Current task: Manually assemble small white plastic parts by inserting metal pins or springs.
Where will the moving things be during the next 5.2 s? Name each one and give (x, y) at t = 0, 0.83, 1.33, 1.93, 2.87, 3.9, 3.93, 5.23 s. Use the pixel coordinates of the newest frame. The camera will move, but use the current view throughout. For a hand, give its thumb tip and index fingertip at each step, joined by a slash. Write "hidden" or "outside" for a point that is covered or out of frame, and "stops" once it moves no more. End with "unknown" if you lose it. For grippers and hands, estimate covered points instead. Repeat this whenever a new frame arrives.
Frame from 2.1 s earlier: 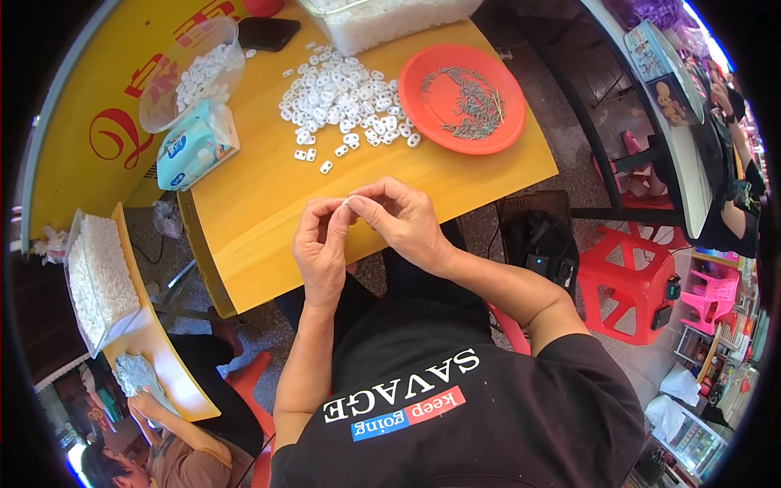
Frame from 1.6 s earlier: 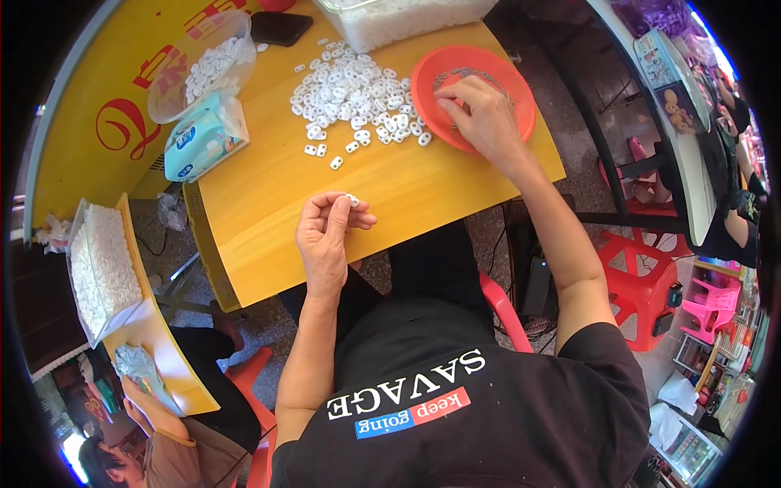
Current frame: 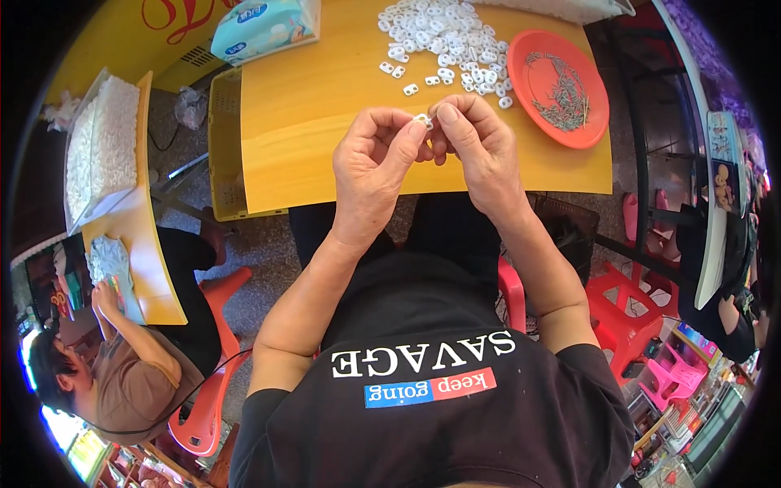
white plastic part: (422, 121) (418, 121) (418, 120) (418, 120) (417, 120) (407, 114) (407, 115) hidden
thin metal spring pin: (433, 116) (428, 116) (426, 117) (426, 118) (424, 117) (414, 116) (414, 117) hidden
left hand: (418, 127)/(415, 121) (417, 125)/(411, 123) (414, 127)/(411, 121) (415, 126)/(411, 123) (411, 126)/(410, 124) (402, 117)/(403, 118) (402, 119)/(404, 120) unknown
right hand: (447, 110)/(433, 113) (438, 116)/(432, 114) (442, 113)/(431, 117) (441, 112)/(430, 118) (442, 112)/(430, 120) (427, 112)/(416, 109) (426, 115)/(417, 112) (451, 83)/(453, 74)

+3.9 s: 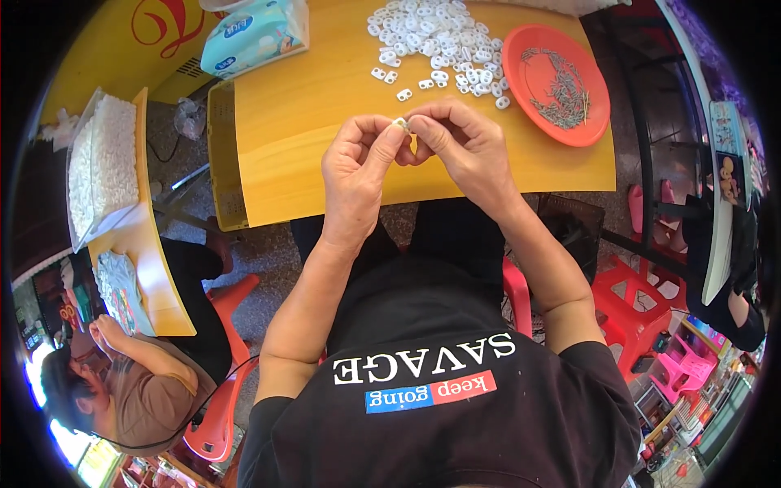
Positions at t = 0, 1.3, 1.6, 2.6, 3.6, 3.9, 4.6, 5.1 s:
white plastic part: (400, 123) hidden (382, 134) (381, 135) (408, 89) (388, 93) (361, 90) (395, 104)
thin metal spring pin: (408, 124) hidden (391, 131) (390, 132) hidden hidden hidden hidden
white plastic part: hidden (436, 80) (433, 88) (421, 94) (420, 89) (407, 77) (415, 82) (420, 85)
right hand: (419, 122)/(410, 118) (445, 85)/(447, 76) (441, 83)/(448, 79) (430, 99)/(430, 87) (428, 88)/(427, 84) (420, 79)/(424, 72) (399, 75)/(392, 67) (437, 86)/(420, 72)

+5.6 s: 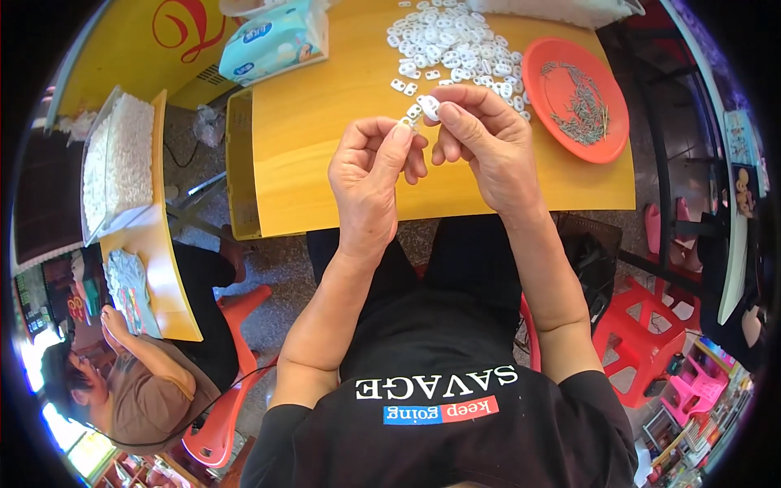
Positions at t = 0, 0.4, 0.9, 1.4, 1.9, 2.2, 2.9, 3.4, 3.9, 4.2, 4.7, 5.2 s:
white plastic part: (406, 123) (403, 127) (401, 130) (390, 136) (381, 174) (371, 185) (227, 161) hidden hidden hidden hidden hidden
white plastic part: (428, 107) (420, 114) (409, 120) (392, 131) (381, 163) (371, 180) (228, 158) hidden hidden hidden hidden hidden
white plastic part: (398, 85) (398, 85) (398, 85) (398, 85) (398, 85) (398, 85) (398, 85) (396, 86) (381, 101) (418, 135) (456, 141) (423, 134)
left hand: (399, 128)/(399, 127) (397, 133)/(398, 133) (397, 136)/(400, 137) (384, 142)/(390, 144) (367, 175)/(398, 143) (367, 189)/(403, 161) (241, 154)/(222, 142) (305, 152)/(288, 129) (369, 137)/(367, 117) (410, 146)/(410, 125) (440, 151)/(444, 138) (412, 140)/(414, 132)
right hand: (450, 108)/(435, 94) (433, 119)/(426, 103) (421, 129)/(415, 114) (404, 137)/(400, 127) (397, 158)/(391, 104) (389, 181)/(386, 115) (428, 69)/(423, 60) (409, 82)/(414, 77) (394, 102)/(396, 93) (420, 128)/(419, 134) (481, 147)/(471, 144) (572, 105)/(574, 102)

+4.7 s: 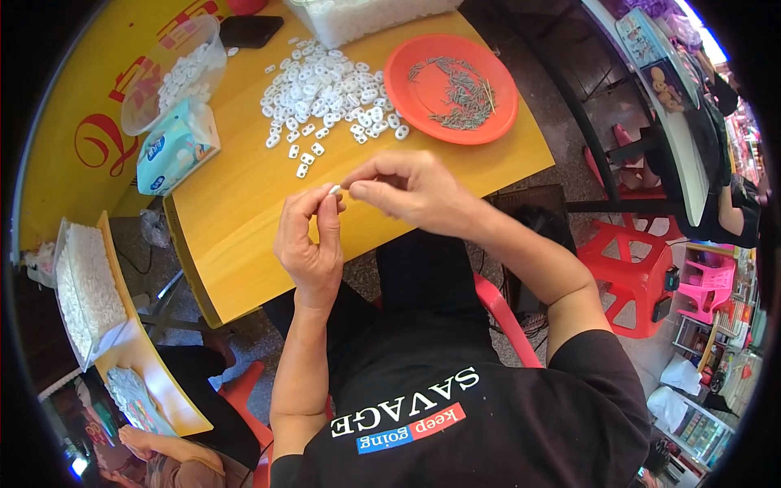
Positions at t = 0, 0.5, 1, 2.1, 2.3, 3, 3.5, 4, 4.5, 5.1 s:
white plastic part: (334, 189) (309, 193) (300, 196) (270, 228) (269, 230) (282, 222) (281, 213) (285, 216) (292, 211) (280, 216)
left hand: (332, 200)/(329, 188) (307, 200)/(307, 191) (301, 200)/(303, 193) (300, 211)/(299, 206) (301, 212)/(299, 209) (311, 206)/(314, 207) (298, 201)/(305, 200) (305, 206)/(310, 205) (313, 204)/(315, 205) (297, 212)/(297, 209)
right hand: (361, 183)/(355, 183) (452, 96)/(454, 91) (449, 75)/(452, 76) (318, 181)/(311, 182) (318, 180)/(311, 181) (315, 190)/(316, 189) (319, 185)/(314, 182) (320, 190)/(322, 188) (322, 190)/(324, 191) (298, 131)/(294, 124)

